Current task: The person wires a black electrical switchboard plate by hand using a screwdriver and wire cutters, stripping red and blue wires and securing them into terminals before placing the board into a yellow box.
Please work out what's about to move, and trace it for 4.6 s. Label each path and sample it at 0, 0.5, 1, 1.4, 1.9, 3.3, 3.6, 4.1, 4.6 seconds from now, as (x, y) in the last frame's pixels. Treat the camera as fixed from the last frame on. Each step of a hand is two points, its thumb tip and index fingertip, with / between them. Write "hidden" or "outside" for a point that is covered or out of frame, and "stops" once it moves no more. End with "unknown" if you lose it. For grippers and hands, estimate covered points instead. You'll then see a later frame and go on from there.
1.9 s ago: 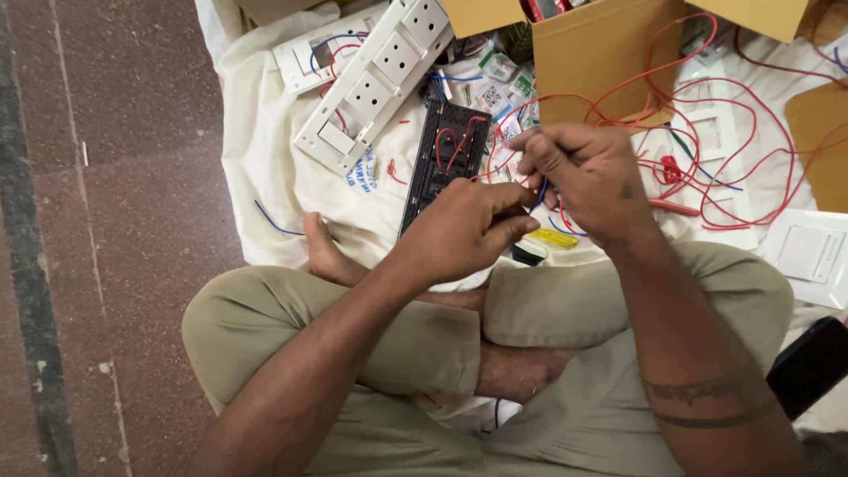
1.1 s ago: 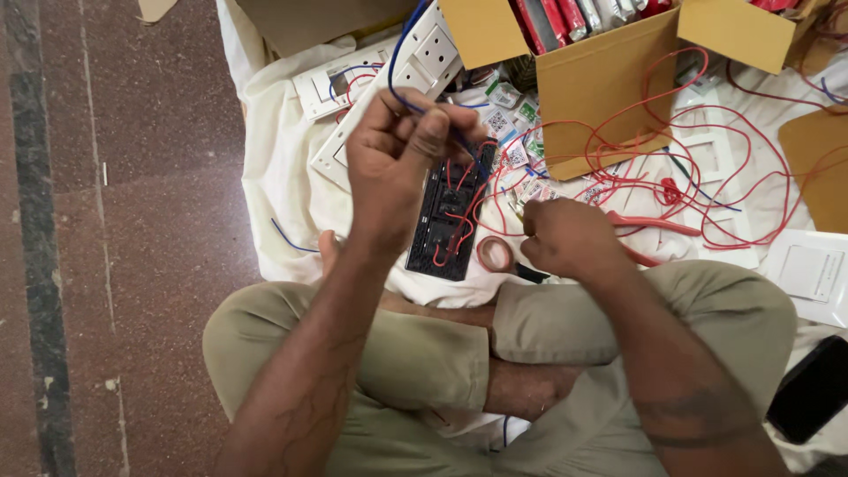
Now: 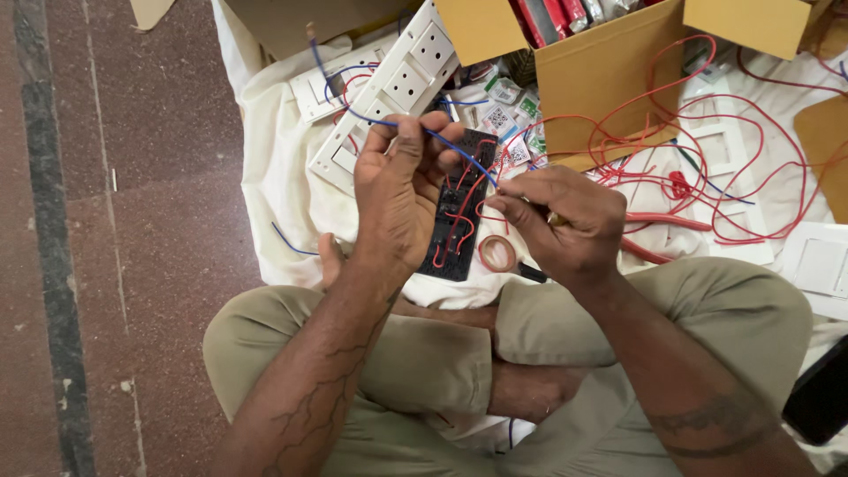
black switchboard plate: (458, 204) (458, 204) (458, 204) (458, 204) (458, 204) (444, 209) (440, 212) stops
blue wire piece: (390, 125) (460, 75) (457, 78) (454, 77) (440, 70) (445, 74) (428, 82) stops
yellow screwdriver: (555, 216) (560, 202) (561, 195) (565, 210) (558, 207) (506, 152) (500, 151) (491, 147) (483, 139)
left hand: (407, 122)/(411, 123) (486, 164)/(471, 148) (484, 169)/(481, 154) (491, 173)/(486, 159) (492, 167)/(480, 157) (468, 152)/(454, 154) stops
right hand: (491, 203)/(507, 184) (500, 205)/(517, 173) (508, 197)/(509, 183) (509, 200)/(518, 186) (507, 191)/(514, 182) (497, 152)/(510, 146) (499, 147)/(517, 143) (498, 144)/(514, 139) (485, 146)/(503, 135)

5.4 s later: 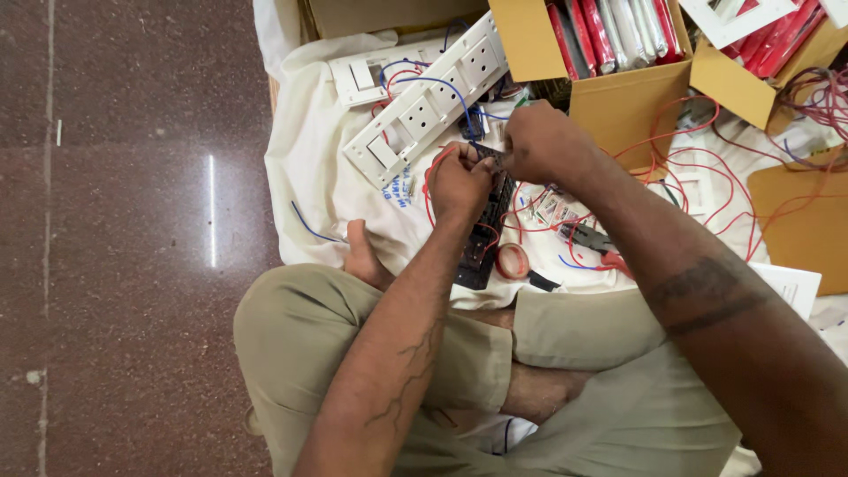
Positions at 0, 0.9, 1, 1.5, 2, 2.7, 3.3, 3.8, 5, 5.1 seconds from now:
blue wire piece: (458, 95) (462, 97) (485, 107) (618, 163) (569, 191) (575, 184) (571, 181) (547, 168) hidden hidden
yellow screwdriver: hidden (551, 127) (571, 142) (592, 166) (549, 177) (552, 173) (550, 173) (537, 193) (537, 161) (545, 163)
left hand: (491, 161)/(477, 167) (494, 158)/(481, 161) (502, 155)/(490, 155) (527, 181)/(513, 148) (485, 177)/(441, 165) (487, 164)/(462, 162) (492, 158)/(490, 160) (483, 153)/(485, 159) (501, 141)/(490, 143) (503, 143)/(492, 145)
right hand: (497, 173)/(520, 155) (545, 140)/(564, 124) (551, 149)/(576, 135) (554, 156)/(558, 162) (516, 177)/(521, 178) (515, 174)/(518, 169) (514, 171)/(520, 166) (522, 164)/(516, 187) (534, 171)/(561, 171) (534, 175)/(546, 154)

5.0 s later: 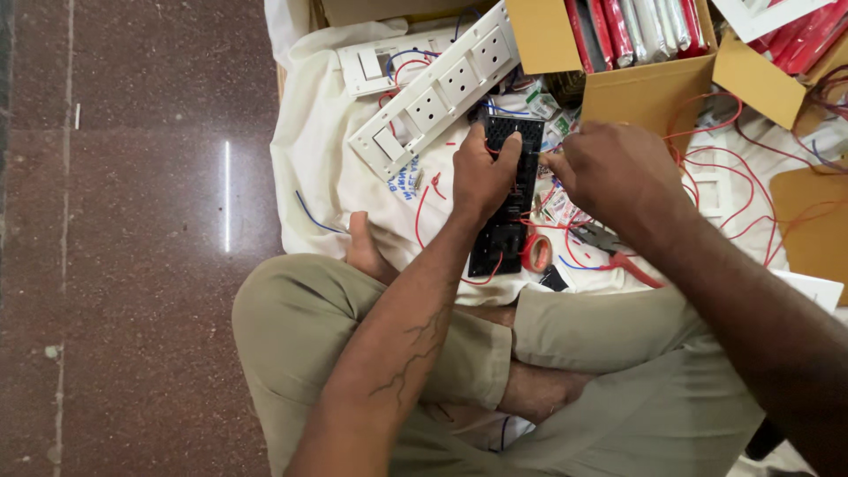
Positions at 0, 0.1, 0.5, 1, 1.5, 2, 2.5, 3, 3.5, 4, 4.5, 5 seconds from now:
yellow screwdriver: (551, 155) (560, 157) (560, 154) (561, 159) (569, 159) (562, 157) (573, 154) (564, 157) (556, 154) (568, 146) (552, 149) (546, 152)
right hand: (548, 166)/(576, 167) (548, 169)/(561, 148) (558, 169)/(582, 158) (560, 171)/(572, 156) (549, 168)/(573, 138) (552, 164)/(585, 173) (568, 160)/(590, 184) (564, 154)/(591, 173) (551, 158)/(578, 171) (553, 158)/(570, 145) (576, 163)/(578, 153) (566, 177)/(568, 165)

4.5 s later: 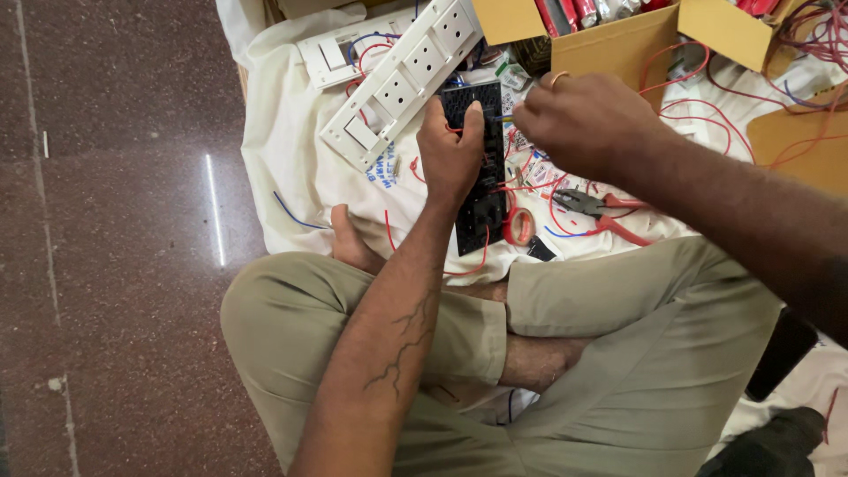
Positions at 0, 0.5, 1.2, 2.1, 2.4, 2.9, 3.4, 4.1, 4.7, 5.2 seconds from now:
black switchboard plate: (480, 171) (478, 173) (477, 178) (470, 171) (453, 163) (453, 153) (450, 165) (466, 132) (426, 138) (475, 140)
yellow screwdriver: (515, 119) (510, 123) (524, 131) (598, 114) (584, 143) (589, 136) (492, 176) (506, 168) (540, 160) (571, 152)
left hand: (476, 105)/(463, 108) (472, 106)/(459, 107) (481, 111)/(466, 121) (467, 105)/(464, 103) (444, 88)/(442, 92) (415, 78)/(423, 69) (395, 83)/(388, 83) (498, 161)/(460, 146) (396, 120)/(442, 122) (443, 120)/(513, 146)
right hand: (541, 130)/(542, 120) (533, 146)/(534, 133) (527, 147)/(530, 135) (570, 128)/(584, 113) (562, 148)/(577, 145) (556, 148)/(533, 155) (457, 215)/(485, 156) (481, 173)/(472, 170) (479, 229)/(492, 143) (535, 139)/(522, 145)

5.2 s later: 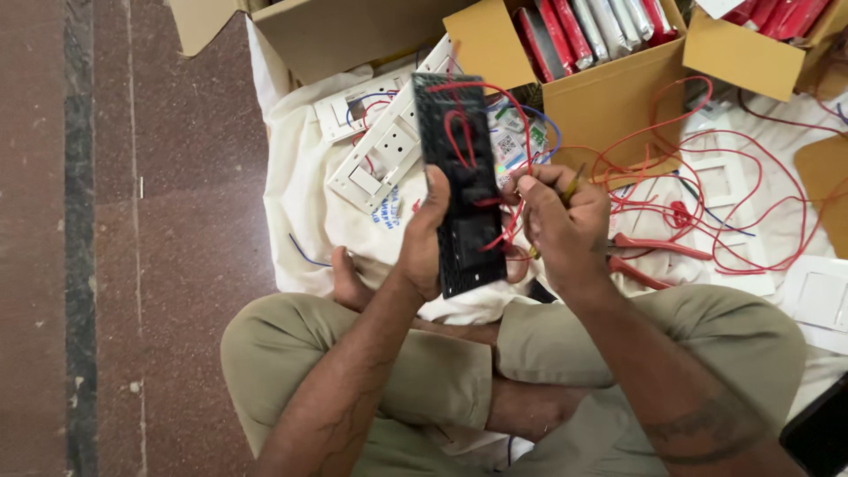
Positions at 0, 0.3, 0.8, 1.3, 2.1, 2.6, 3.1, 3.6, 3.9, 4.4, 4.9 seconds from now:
black switchboard plate: (461, 184) (472, 189) (414, 175) (482, 158) (476, 165) (477, 163) (482, 193) (453, 187) (420, 162) (374, 104) (405, 115)
yellow screwdriver: (568, 193) (560, 193) (586, 176) (613, 158) (598, 148) (584, 149) (581, 155) (545, 186) (527, 201) (508, 225) (530, 200)
long white socket panel: (395, 133) (395, 133) (395, 133) (395, 133) (395, 133) (395, 133) (395, 133) (395, 133) (395, 133) (418, 98) (403, 104)
left hand: (424, 168)/(506, 188) (445, 178)/(510, 190) (390, 157)/(456, 168) (372, 151)/(384, 151) (393, 157)/(403, 174) (408, 171)/(406, 167) (440, 227)/(409, 209) (451, 200)/(459, 135) (429, 198)/(417, 112) (402, 133)/(351, 50) (424, 168)/(391, 60)
right hand: (527, 180)/(517, 187) (515, 182)/(508, 178) (477, 283)/(489, 183) (588, 140)/(568, 174) (573, 130)/(553, 161) (552, 144)/(543, 156) (544, 157)/(551, 149) (521, 164)/(515, 162) (506, 203)/(513, 190) (498, 237)/(504, 221) (503, 232)/(506, 214)

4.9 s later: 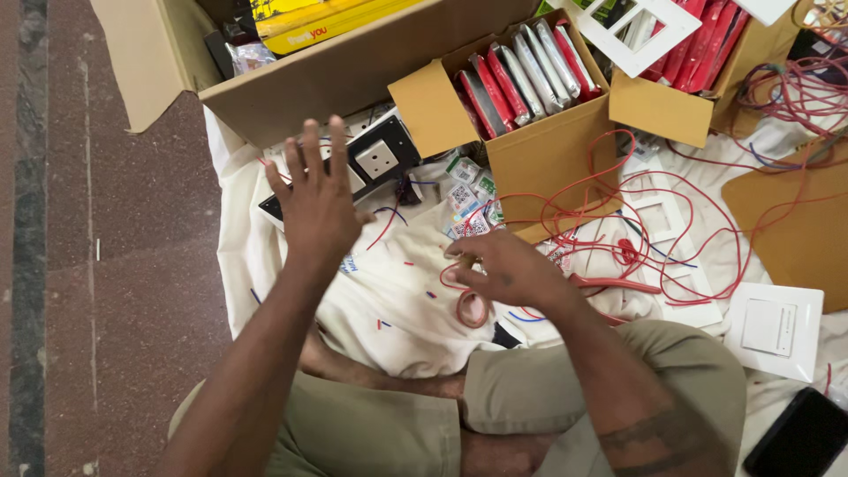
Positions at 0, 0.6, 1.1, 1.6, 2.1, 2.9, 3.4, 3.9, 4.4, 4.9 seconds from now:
black switchboard plate: (344, 172) (320, 185) stops
yellow screwdriver: (476, 244) (501, 212) outside hidden hidden hidden outside (542, 153) (604, 337) hidden
long white socket panel: (342, 162) (306, 175) stops
yellow box: (338, 16) (338, 16) (338, 16) (338, 16) (338, 16) outside outside (378, 49) (450, 209) (435, 209)
small clear and yellow packet: hidden hidden outside outside (428, 1) (477, 234) (477, 234) (477, 234) hidden hidden
left hand: (372, 218)/(328, 120) (419, 312)/(417, 254) (436, 321)/(434, 280) (443, 314)/(440, 274) (445, 317)/(440, 278) (450, 313)/(447, 274) (451, 308)/(445, 274) (420, 216)/(419, 184) (359, 206)/(330, 183) (357, 195)/(342, 158)
right hand: (451, 278)/(455, 258) (478, 223)/(488, 212) outside (297, 20)/outside (412, 26)/(446, 24) outside outside (548, 62)/(527, 51) (566, 279)/(570, 278) (540, 274)/(589, 227)

